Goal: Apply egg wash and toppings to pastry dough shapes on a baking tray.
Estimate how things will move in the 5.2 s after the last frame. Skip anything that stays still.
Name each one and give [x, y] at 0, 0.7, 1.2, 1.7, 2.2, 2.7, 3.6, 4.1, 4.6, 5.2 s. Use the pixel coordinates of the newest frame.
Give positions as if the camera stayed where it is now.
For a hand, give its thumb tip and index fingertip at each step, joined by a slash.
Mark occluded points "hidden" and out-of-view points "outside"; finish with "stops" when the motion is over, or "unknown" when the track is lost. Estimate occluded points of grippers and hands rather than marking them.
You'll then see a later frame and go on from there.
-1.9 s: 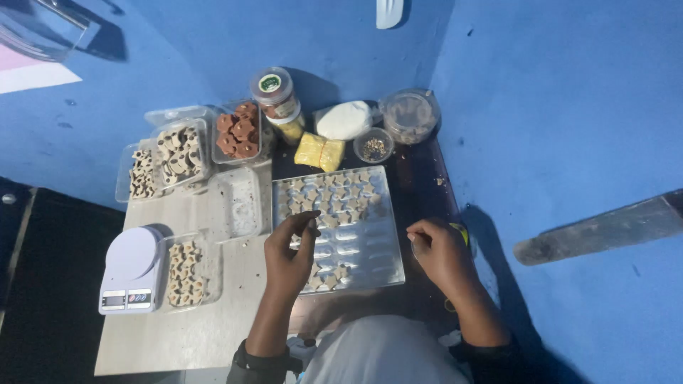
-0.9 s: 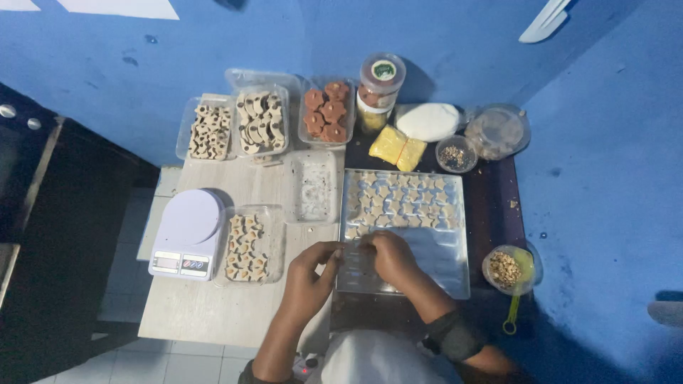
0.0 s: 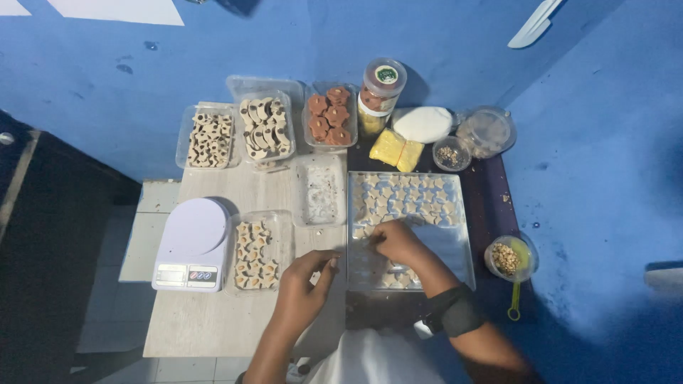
yellow plastic spatula: [518, 279] [518, 279] [518, 279] [521, 272] [524, 275] [535, 274] [477, 258] [398, 268] [407, 265] [424, 256]
left hand: [331, 264]/[336, 253] [359, 265]/[360, 256] [464, 264]/[465, 256] [534, 275]/[544, 268] [550, 274]/[553, 268] [540, 268]/[545, 261] [461, 242]/[466, 231] [351, 242]/[354, 229] [339, 236]/[342, 226] [343, 235]/[346, 227]
right hand: [377, 246]/[372, 241] [387, 250]/[380, 243] [458, 272]/[457, 267] [515, 294]/[518, 293] [526, 302]/[530, 299] [522, 298]/[539, 291] [499, 283]/[501, 275] [417, 282]/[419, 274] [430, 284]/[428, 273] [440, 262]/[443, 264]

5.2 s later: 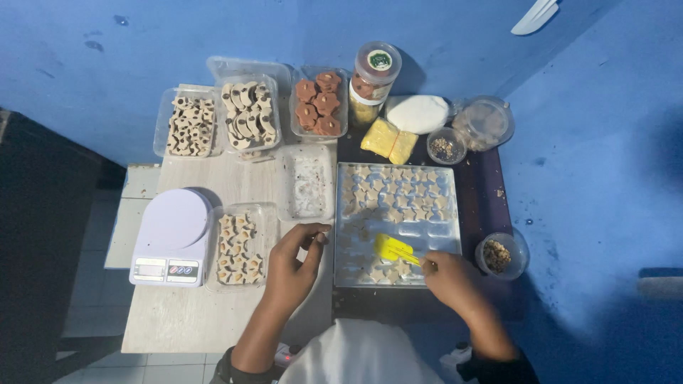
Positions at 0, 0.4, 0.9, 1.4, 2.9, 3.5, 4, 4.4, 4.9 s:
yellow plastic spatula: [407, 255] [397, 249] [390, 247] [388, 247] [397, 251] [403, 259] [391, 253] stops
left hand: [321, 236]/[324, 227] [318, 237]/[323, 227] [317, 235]/[322, 225] [321, 240]/[326, 231] [328, 253]/[331, 245] [329, 253]/[332, 244] [328, 255]/[331, 248] [323, 259]/[327, 249] [319, 258]/[321, 250]
right hand: [423, 262]/[426, 264] [415, 256]/[414, 259] [406, 254]/[406, 256] [405, 251]/[406, 254] [415, 263]/[419, 258] [421, 264]/[425, 264] [406, 263]/[408, 265] [408, 257]/[409, 263] [414, 262]/[413, 269]

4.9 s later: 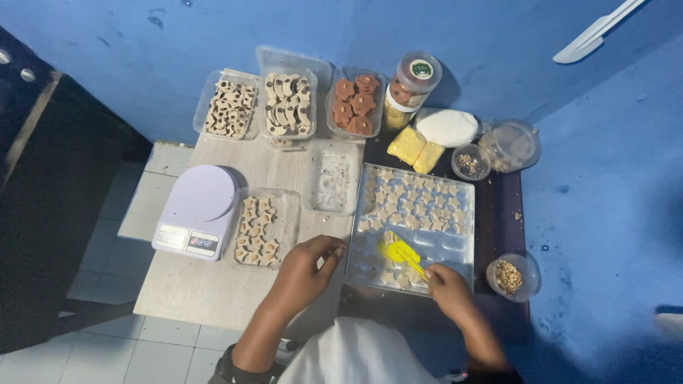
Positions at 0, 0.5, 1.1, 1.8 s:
yellow plastic spatula: [411, 260] [364, 230] [298, 229] [304, 221]
star-shaped cookie: [390, 237] [325, 220] hidden hidden
left hand: [341, 253]/[344, 246] [278, 231]/[283, 221] [261, 236]/[265, 223] [265, 237]/[266, 215]
right hand: [427, 273]/[424, 280] [386, 236]/[386, 237] [317, 225]/[320, 226] [319, 220]/[325, 222]

